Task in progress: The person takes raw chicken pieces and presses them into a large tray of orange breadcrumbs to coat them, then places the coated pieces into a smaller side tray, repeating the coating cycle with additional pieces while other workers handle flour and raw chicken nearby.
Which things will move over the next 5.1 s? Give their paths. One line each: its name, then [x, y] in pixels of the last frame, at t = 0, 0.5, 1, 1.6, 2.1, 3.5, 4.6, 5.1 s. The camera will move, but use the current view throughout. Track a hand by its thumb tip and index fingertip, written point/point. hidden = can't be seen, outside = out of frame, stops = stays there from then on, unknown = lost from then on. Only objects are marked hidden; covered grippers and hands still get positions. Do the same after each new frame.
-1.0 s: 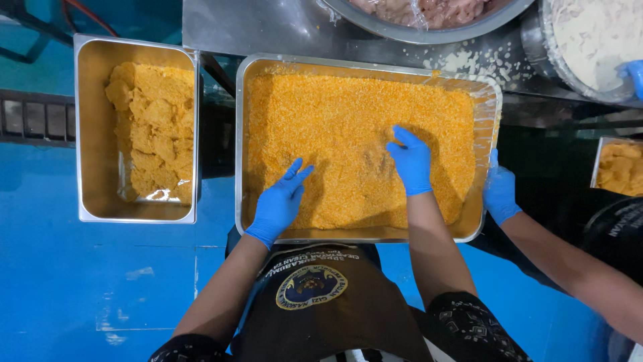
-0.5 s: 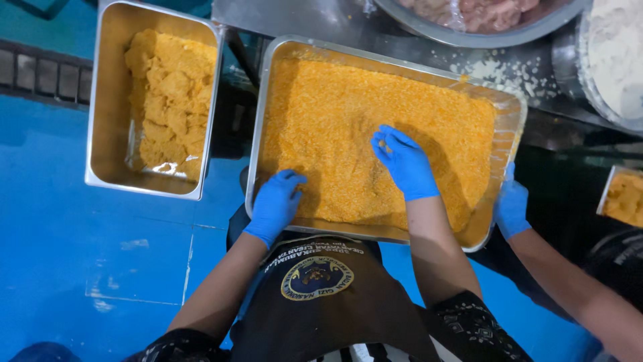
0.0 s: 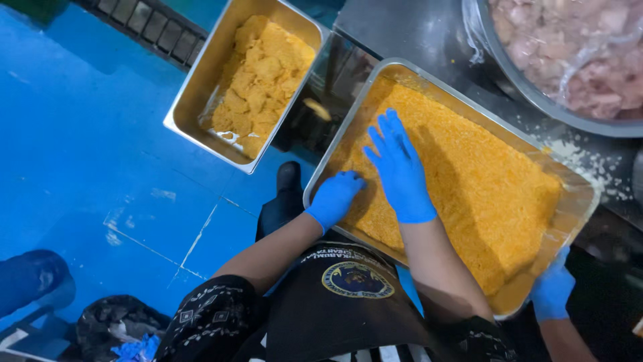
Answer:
breaded chicken piece: [360, 187] [335, 186] hidden hidden hidden hidden hidden hidden
breaded chicken piece: hidden hidden hidden [359, 180] [256, 122] hidden hidden hidden
left hand: [354, 192]/[361, 186] [339, 187]/[348, 177] [317, 160]/[319, 147] [354, 184]/[355, 183] [258, 119]/[267, 112] [270, 138]/[271, 117] [336, 217]/[354, 201] [336, 223]/[350, 208]
right hand: [397, 139]/[391, 120] [383, 203]/[388, 187] [352, 206]/[352, 198] [412, 160]/[409, 151] [428, 193]/[429, 180] [401, 139]/[405, 131] [394, 192]/[426, 175] [458, 179]/[503, 179]

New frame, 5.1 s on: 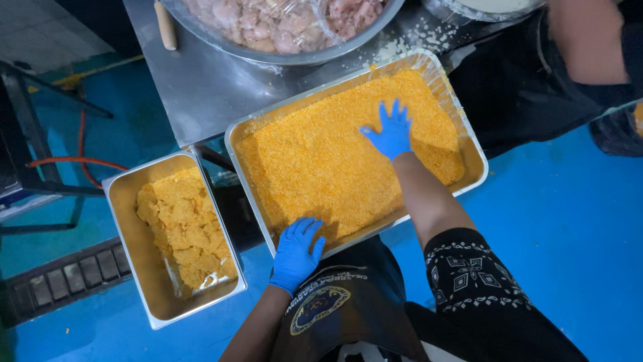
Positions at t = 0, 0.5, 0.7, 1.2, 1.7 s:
right hand: [357, 126]/[380, 96] [313, 191]/[328, 165] [315, 221]/[314, 196] [333, 208]/[343, 178] [355, 177]/[351, 172]

